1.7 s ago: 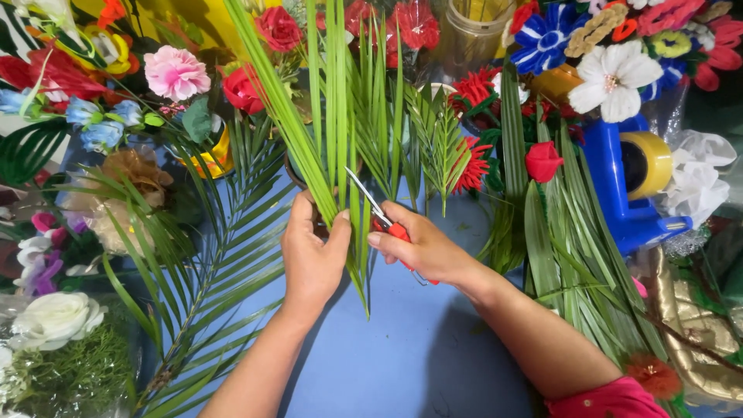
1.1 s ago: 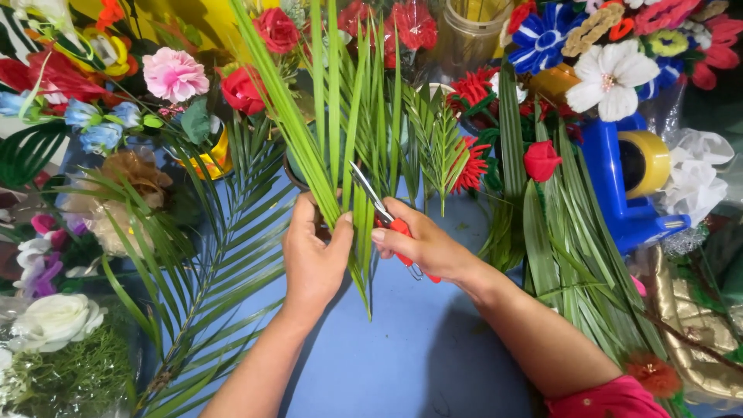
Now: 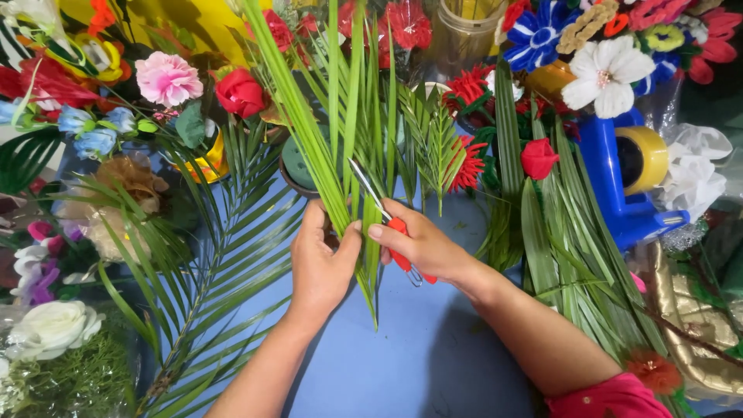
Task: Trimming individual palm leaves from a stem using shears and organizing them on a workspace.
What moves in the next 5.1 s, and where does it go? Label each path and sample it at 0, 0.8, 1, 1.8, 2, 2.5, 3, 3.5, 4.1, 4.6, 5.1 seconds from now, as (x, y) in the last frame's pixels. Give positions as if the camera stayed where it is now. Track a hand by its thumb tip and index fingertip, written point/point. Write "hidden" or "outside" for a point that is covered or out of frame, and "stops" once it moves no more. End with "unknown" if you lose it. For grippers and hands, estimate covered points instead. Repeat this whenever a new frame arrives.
red-handled shears: (390, 222) (394, 218) (395, 218) (400, 211) (401, 211) (393, 222) (362, 264) (401, 211) (391, 214) (409, 198) (401, 203)
slender light-green palm frond: (338, 172) (352, 183) (352, 182) (360, 189) (360, 188) (237, 171) (221, 179) (336, 137) (320, 139) (343, 145) (361, 165)
left hand: (353, 225)/(346, 202) (368, 230)/(361, 216) (368, 232)/(361, 217) (373, 236)/(368, 224) (372, 236)/(367, 224) (288, 207)/(271, 178) (269, 195)/(245, 172) (357, 216)/(352, 195) (358, 216)/(351, 212) (368, 226)/(362, 222) (383, 256)/(376, 245)
right hand: (369, 230)/(372, 232) (370, 219)/(365, 215) (372, 217)/(368, 220) (376, 213)/(369, 205) (379, 211)/(373, 207) (370, 246)/(370, 219) (369, 263)/(352, 236) (368, 236)/(369, 211) (363, 237)/(365, 213) (377, 217)/(385, 187) (376, 220)/(383, 200)

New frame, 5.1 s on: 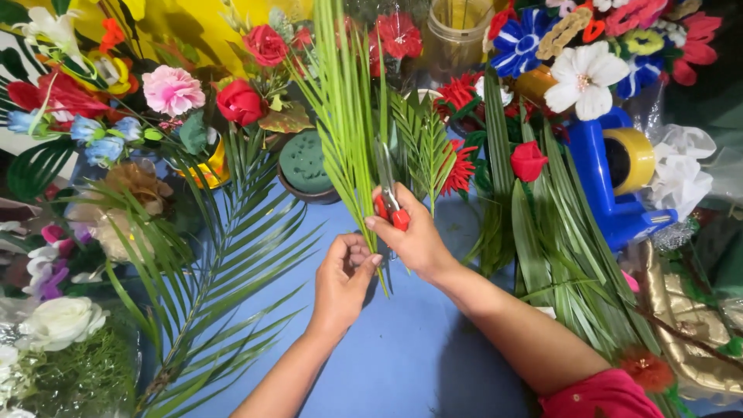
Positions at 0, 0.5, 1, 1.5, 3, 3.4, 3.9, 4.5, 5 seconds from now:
red-handled shears: (391, 204) (385, 210) (370, 223) (368, 227) (381, 217) (381, 217) (376, 219) (366, 231) (366, 230)
slender light-green palm frond: (353, 168) (337, 178) (312, 174) (309, 177) (343, 197) (326, 194) (334, 194) (297, 191) (303, 191)
left hand: (375, 256)/(369, 245) (371, 260)/(368, 253) (346, 254)/(344, 248) (344, 255)/(339, 247) (365, 263)/(357, 253) (364, 263)/(357, 256) (359, 260)/(352, 256) (329, 246)/(322, 244) (334, 249)/(328, 245)
right hand: (368, 221)/(373, 201) (365, 225)/(368, 207) (352, 242)/(355, 222) (350, 244)/(353, 225) (357, 235)/(364, 213) (357, 237)/(365, 211) (355, 238)/(361, 219) (353, 247)/(356, 225) (353, 249)/(357, 234)

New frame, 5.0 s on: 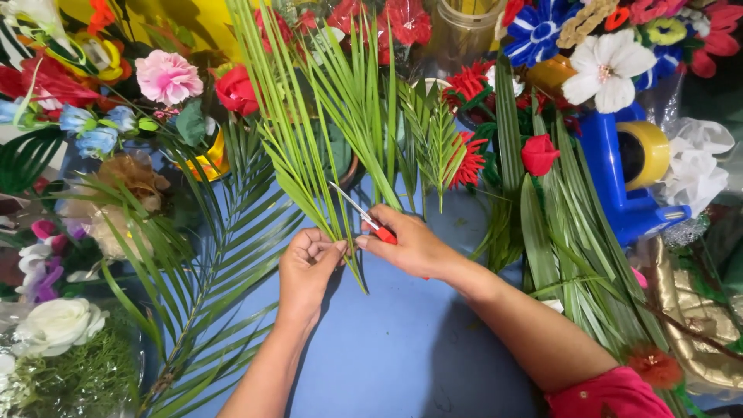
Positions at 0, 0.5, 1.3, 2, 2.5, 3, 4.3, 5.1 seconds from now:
red-handled shears: (374, 225) (374, 226) (378, 221) (380, 219) (385, 217) (387, 217) (391, 213) (395, 208)
slender light-green palm frond: (308, 183) (310, 185) (327, 190) (333, 195) (343, 201) (346, 204) (357, 210) (368, 222)
left hand: (340, 244)/(334, 240) (341, 244)/(335, 239) (353, 253)/(346, 247) (357, 256)/(352, 249) (363, 260)/(357, 253) (364, 262)/(358, 255) (371, 268)/(366, 261) (379, 277)/(374, 269)
right hand: (362, 244)/(364, 229) (362, 243)/(366, 238) (365, 237)/(366, 228) (365, 231)/(372, 235) (364, 226)/(367, 222) (369, 227)/(370, 218) (371, 218)/(373, 214) (376, 208)/(373, 205)

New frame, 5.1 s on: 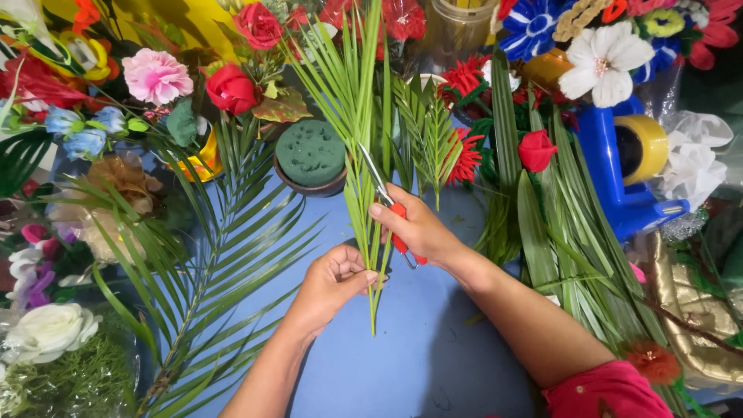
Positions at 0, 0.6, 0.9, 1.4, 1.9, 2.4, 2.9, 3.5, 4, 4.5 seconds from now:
red-handled shears: (391, 206) (395, 202) (398, 199) (402, 194) (417, 182) (410, 186) (357, 293) (348, 311) stops
slender light-green palm frond: (365, 221) (366, 222) (373, 226) (370, 224) (334, 207) (337, 200) (220, 196) (242, 190) (245, 197) (261, 200)
left hand: (376, 276)/(371, 268) (375, 278)/(370, 270) (376, 281)/(371, 273) (372, 275)/(371, 266) (339, 247)/(356, 234) (348, 252)/(345, 226) (270, 235)/(257, 217) (290, 232)/(285, 230) (301, 237)/(298, 232) (312, 235)/(312, 230)
right hand: (372, 207)/(369, 203) (374, 207)/(373, 202) (375, 200)/(379, 202) (381, 196)/(383, 197) (403, 183)/(390, 174) (391, 191)/(385, 183) (349, 323)/(357, 274) (329, 321)/(346, 282) (362, 264)/(358, 251) (358, 215)/(389, 194)

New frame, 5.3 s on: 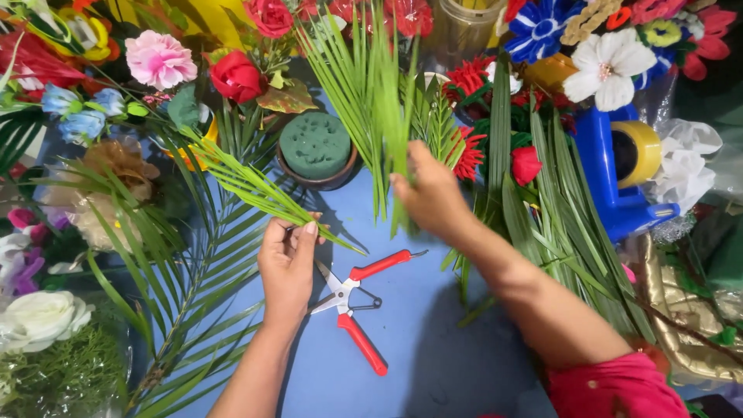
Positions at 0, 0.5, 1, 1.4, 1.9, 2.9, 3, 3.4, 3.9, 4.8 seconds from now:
slender light-green palm frond: (258, 192) (260, 190) (261, 190) (259, 190) (259, 191) (304, 197) (302, 199) (353, 150) (438, 133) (438, 133)
bunch of cut palm leaflets: (395, 122) (564, 140) (577, 177) (587, 205) stops
left hand: (307, 226)/(309, 220) (311, 227)/(312, 227) (311, 227)/(311, 227) (311, 226)/(312, 222) (308, 227)/(310, 222) (343, 241)/(344, 242) (345, 240)/(345, 243) (351, 244)/(350, 232) (347, 243)/(354, 234) (347, 243)/(355, 235)
right hand: (394, 182)/(404, 156) (570, 210)/(589, 206) (516, 217)/(521, 185) (374, 234)/(369, 210) (395, 226)/(397, 199) (382, 266)/(383, 245) (365, 267)/(368, 242) (391, 227)/(401, 225) (513, 185)/(514, 165) (518, 265)/(525, 253)

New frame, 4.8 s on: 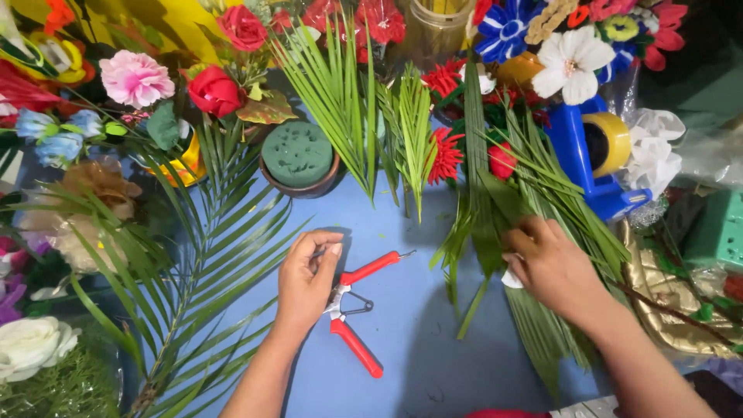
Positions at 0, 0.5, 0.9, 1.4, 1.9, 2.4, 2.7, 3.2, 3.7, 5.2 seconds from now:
red-handled shears: (344, 304) (344, 304) (344, 304) (344, 304) (344, 304) (344, 304) (344, 308) (356, 296) (366, 250) (383, 231)
fan-shaped palm frond: (340, 102) (340, 102) (340, 102) (357, 100) (261, 174) (227, 171) (220, 165) (182, 162) (137, 171) (300, 154)
white paper scrap: (512, 278) (525, 256) stops
left hand: (334, 248)/(341, 240) (331, 245)/(338, 236) (332, 244)/(337, 235) (335, 244)/(340, 235) (342, 248)/(346, 237) (314, 237)/(325, 238) (306, 235)/(312, 236) (295, 233)/(298, 229) (277, 229)/(283, 219) (347, 256)/(353, 250)
right hand: (504, 258)/(509, 246) (456, 268)/(451, 247) (371, 242)/(366, 217) (373, 223)/(366, 199) (351, 275)/(337, 256) (347, 321)/(355, 257) (349, 362)/(348, 273) (378, 322)/(359, 268) (369, 278)/(370, 231) (377, 250)/(374, 232)

